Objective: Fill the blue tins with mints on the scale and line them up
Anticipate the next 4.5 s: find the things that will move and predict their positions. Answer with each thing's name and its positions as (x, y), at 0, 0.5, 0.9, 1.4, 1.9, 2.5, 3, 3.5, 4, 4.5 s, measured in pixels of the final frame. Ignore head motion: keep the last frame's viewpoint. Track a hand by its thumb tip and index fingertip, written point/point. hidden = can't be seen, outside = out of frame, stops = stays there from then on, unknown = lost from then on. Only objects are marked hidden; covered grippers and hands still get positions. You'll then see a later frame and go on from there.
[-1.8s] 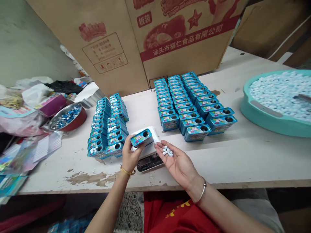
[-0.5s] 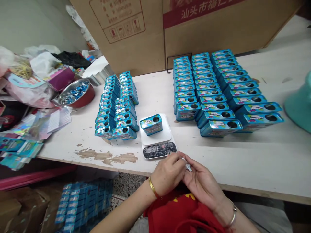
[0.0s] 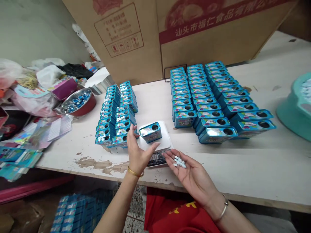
blue mint tin: (151, 132) (157, 139) (157, 139) (153, 132) (151, 132) (151, 132) (155, 128) (188, 123) (186, 125) (186, 125)
blue mint tin: (121, 141) (121, 141) (121, 141) (121, 141) (121, 141) (121, 141) (121, 141) (121, 141) (126, 141) (154, 133)
handful of white mints: (179, 162) (178, 149) (180, 151) (184, 151) (186, 168) (188, 181) (187, 176) (193, 175) (189, 180) (193, 182)
left hand: (158, 144)/(138, 127) (151, 146)/(157, 139) (151, 148)/(158, 142) (153, 139)/(148, 133) (157, 155)/(155, 146) (180, 177)/(184, 177) (157, 133)/(154, 122) (188, 129)/(188, 116) (129, 145)/(126, 143) (156, 134)/(153, 134)
right hand: (178, 154)/(174, 151) (177, 141)/(176, 137) (180, 141)/(177, 137) (185, 144)/(181, 139) (186, 161)/(181, 157) (185, 171)/(179, 166) (186, 166)/(180, 164) (193, 167)/(186, 164) (187, 172)/(181, 168) (191, 172)/(184, 169)

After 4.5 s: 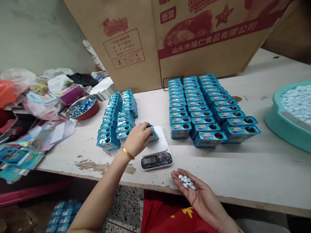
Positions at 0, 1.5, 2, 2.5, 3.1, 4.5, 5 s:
blue mint tin: (151, 135) (149, 133) (155, 139) (154, 142) (149, 134) stops
handful of white mints: (187, 182) (181, 172) (173, 152) (172, 152) (179, 167) (181, 172) (190, 182)
left hand: (153, 136)/(150, 136) (167, 157)/(157, 140) (151, 146)/(157, 140) (149, 148)/(152, 141) (151, 143)/(142, 130) (164, 149)/(166, 143) (155, 138)/(146, 121)
right hand: (185, 173)/(179, 170) (180, 164)/(175, 160) (173, 144)/(171, 142) (173, 145)/(170, 141) (180, 159)/(173, 155) (181, 165)/(175, 161) (190, 173)/(183, 169)

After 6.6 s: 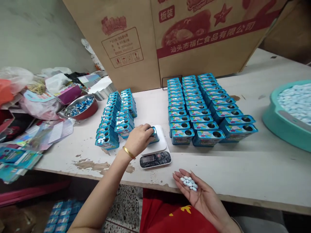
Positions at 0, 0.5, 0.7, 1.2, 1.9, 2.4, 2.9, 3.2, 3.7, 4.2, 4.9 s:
blue mint tin: (151, 135) (149, 135) (149, 135) (149, 135) (149, 144) (147, 144) (149, 144) (150, 145) (148, 132) stops
handful of white mints: (189, 183) (190, 184) (191, 186) (177, 169) (167, 154) (167, 152) (168, 152) (167, 152) (175, 155) (184, 171) (178, 164)
left hand: (154, 137)/(152, 135) (187, 185)/(187, 181) (187, 185)/(186, 183) (151, 147)/(136, 134) (148, 151)/(157, 148) (145, 152)/(154, 147) (145, 152)/(155, 146) (147, 151)/(151, 143) (150, 137)/(145, 130) (181, 174)/(183, 167) (167, 150)/(167, 150)
right hand: (189, 174)/(181, 170) (185, 172)/(182, 169) (185, 173)/(182, 170) (176, 161)/(170, 157) (165, 143)/(162, 140) (166, 143)/(165, 140) (167, 142)/(165, 139) (167, 143)/(166, 139) (177, 147)/(172, 143) (180, 161)/(175, 155) (179, 156)/(176, 152)

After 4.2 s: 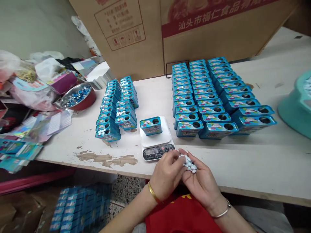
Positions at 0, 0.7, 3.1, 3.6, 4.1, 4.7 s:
blue mint tin: (151, 126) (151, 126) (160, 71) (164, 72) stops
blue mint tin: (125, 121) (125, 121) (125, 121) (125, 118) (130, 127) (151, 126)
handful of white mints: (190, 165) (184, 158) hidden hidden hidden (192, 169)
left hand: (188, 169)/(189, 161) (173, 144)/(173, 144) (162, 69)/(161, 67) (135, 111)/(134, 107) (132, 130)/(131, 129) (177, 150)/(175, 141)

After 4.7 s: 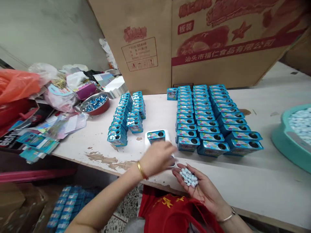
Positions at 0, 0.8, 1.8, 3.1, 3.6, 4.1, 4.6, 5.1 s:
handful of white mints: (189, 177) (189, 169) (170, 149) hidden hidden (225, 150) (169, 146) (169, 144)
left hand: (177, 159)/(176, 151) (188, 172)/(187, 172) (154, 143)/(161, 139) (151, 138)/(146, 126) (139, 140)/(139, 137) (156, 146)/(149, 129) (153, 142)/(160, 137) (153, 142)/(159, 137)
right hand: (185, 167)/(180, 165) (181, 160)/(176, 156) (166, 140)/(163, 137) unknown

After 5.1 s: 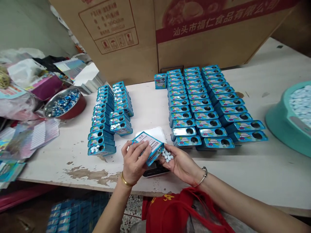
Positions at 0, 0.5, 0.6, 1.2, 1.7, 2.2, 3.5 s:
blue mint tin: (148, 148) (147, 141) stops
handful of white mints: (167, 155) (180, 168) (181, 171) (184, 175) hidden hidden (190, 175)
left hand: (147, 155)/(153, 149) (152, 147)/(146, 138) (152, 148)/(144, 135) (118, 154)/(120, 149) (124, 152)/(124, 148) (132, 149)/(131, 144) (140, 149)/(134, 132)
right hand: (163, 145)/(162, 147) (173, 157)/(169, 158) (173, 159)/(169, 160) (173, 163)/(169, 165) (152, 141)/(150, 144) (154, 134)/(151, 137) (181, 164)/(178, 165)

